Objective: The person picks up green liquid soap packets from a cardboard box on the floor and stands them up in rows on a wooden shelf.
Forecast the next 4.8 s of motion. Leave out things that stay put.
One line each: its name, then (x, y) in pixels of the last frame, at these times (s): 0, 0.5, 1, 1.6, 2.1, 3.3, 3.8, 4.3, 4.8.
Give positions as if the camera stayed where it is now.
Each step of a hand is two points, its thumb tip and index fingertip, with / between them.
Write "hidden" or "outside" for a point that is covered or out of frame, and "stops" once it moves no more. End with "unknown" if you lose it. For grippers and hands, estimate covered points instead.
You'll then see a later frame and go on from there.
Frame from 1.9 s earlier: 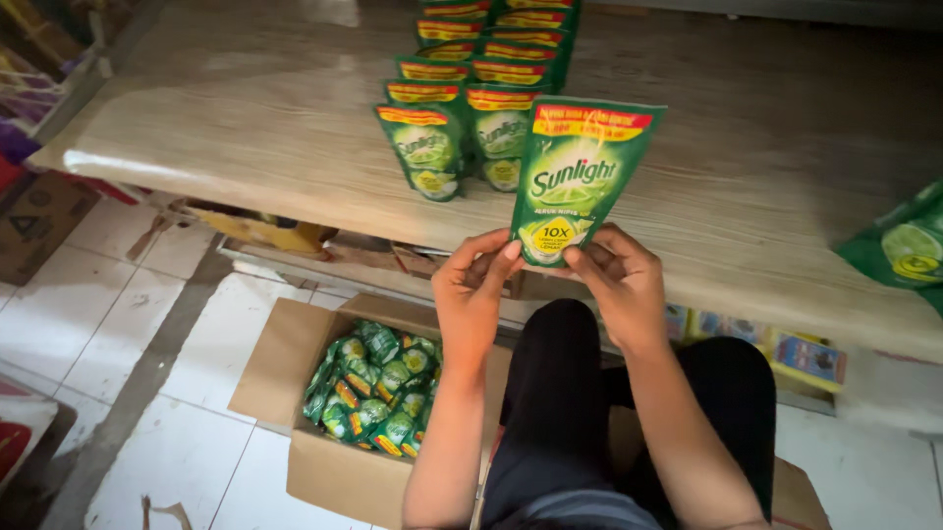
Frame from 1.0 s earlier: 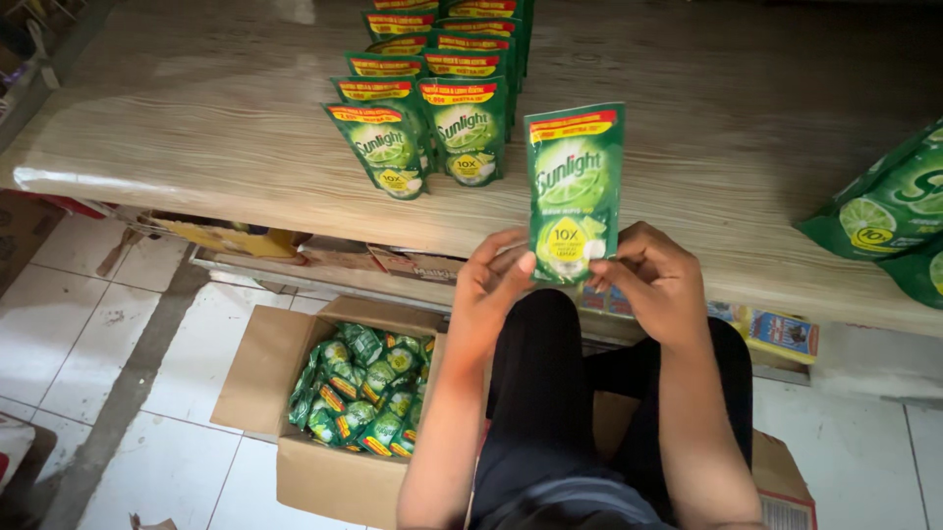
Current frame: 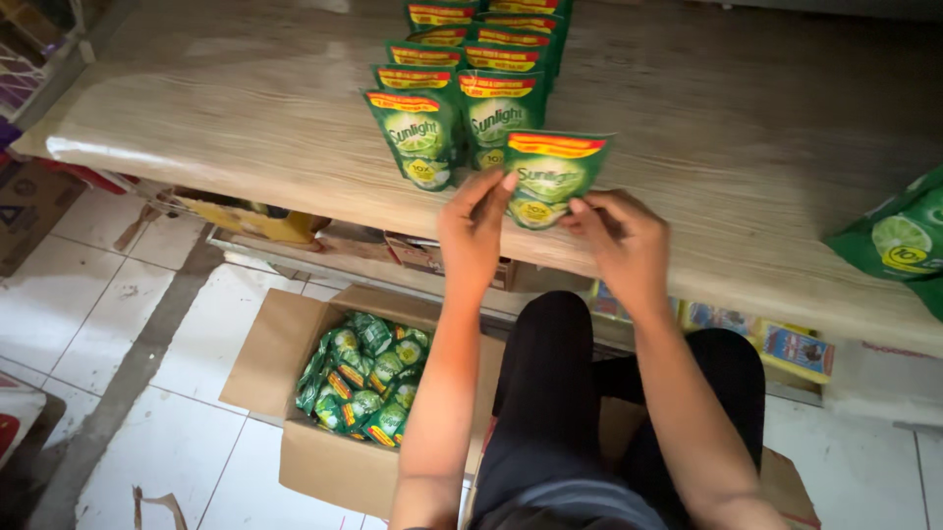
green Sunlight soap packet: (548, 178) (497, 154) (499, 152) (497, 203) stops
green Sunlight soap packet: hidden hidden hidden hidden hidden (428, 428) (421, 410) (424, 395) (450, 383)
left hand: (513, 182)/(507, 173) (481, 214)/(469, 180) (492, 217)/(472, 178) (413, 405)/(408, 388) (399, 420)/(378, 399) (422, 421)/(431, 418) (392, 398)/(390, 402) (412, 399)/(415, 395) (405, 388)/(406, 381)
right hand: (574, 207)/(570, 199) (523, 188)/(522, 184) (524, 191)/(526, 191) (445, 361)/(432, 344) (459, 419)/(434, 413) (440, 433)/(421, 398) (431, 412)/(433, 409) (438, 396)/(440, 397) (454, 385)/(462, 385)

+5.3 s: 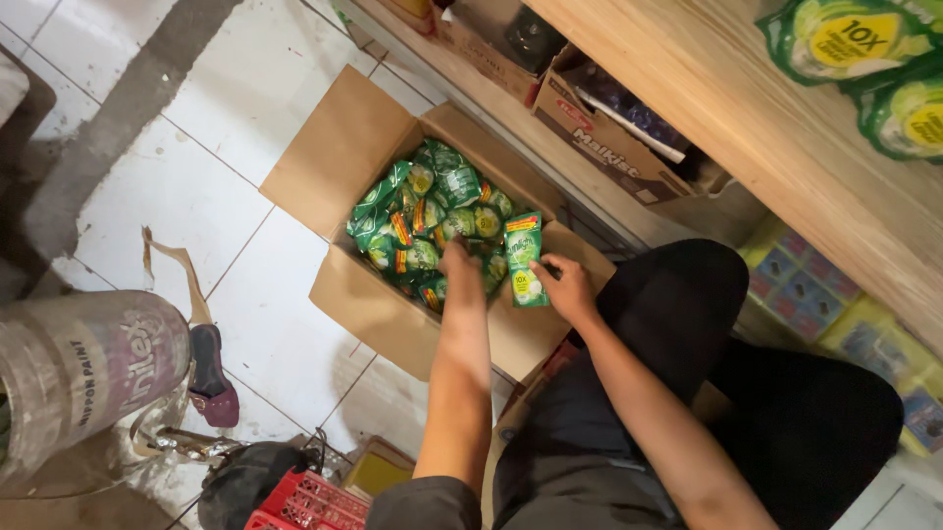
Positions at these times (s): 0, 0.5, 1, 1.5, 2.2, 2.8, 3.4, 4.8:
green Sunlight soap packet: (526, 261) (553, 250) (820, 339) outside outside outside outside outside
green Sunlight soap packet: hidden (488, 275) (715, 356) outside outside outside outside outside
left hand: (455, 227)/(454, 230) (474, 272)/(463, 273) (732, 293)/(729, 277) outside outside outside outside outside
right hand: (531, 265)/(541, 262) (566, 253)/(559, 251) (816, 325)/(806, 310) outside outside outside outside outside

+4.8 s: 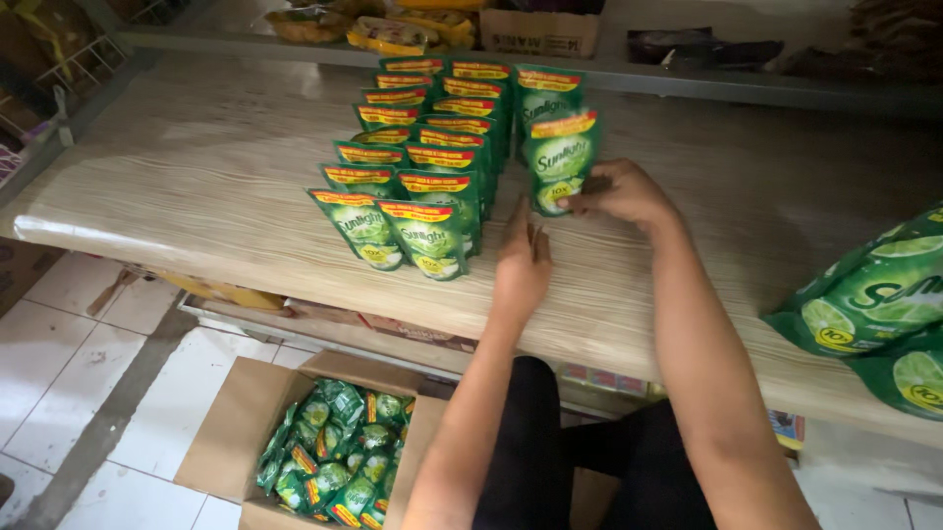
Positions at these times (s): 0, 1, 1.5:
green Sunlight soap packet: (561, 163) (577, 171) (584, 249)
left hand: (541, 230)/(522, 195) (520, 214)/(514, 191) (544, 220)/(539, 199)
right hand: (563, 204)/(564, 189) (586, 173)/(582, 151) (581, 194)/(566, 176)

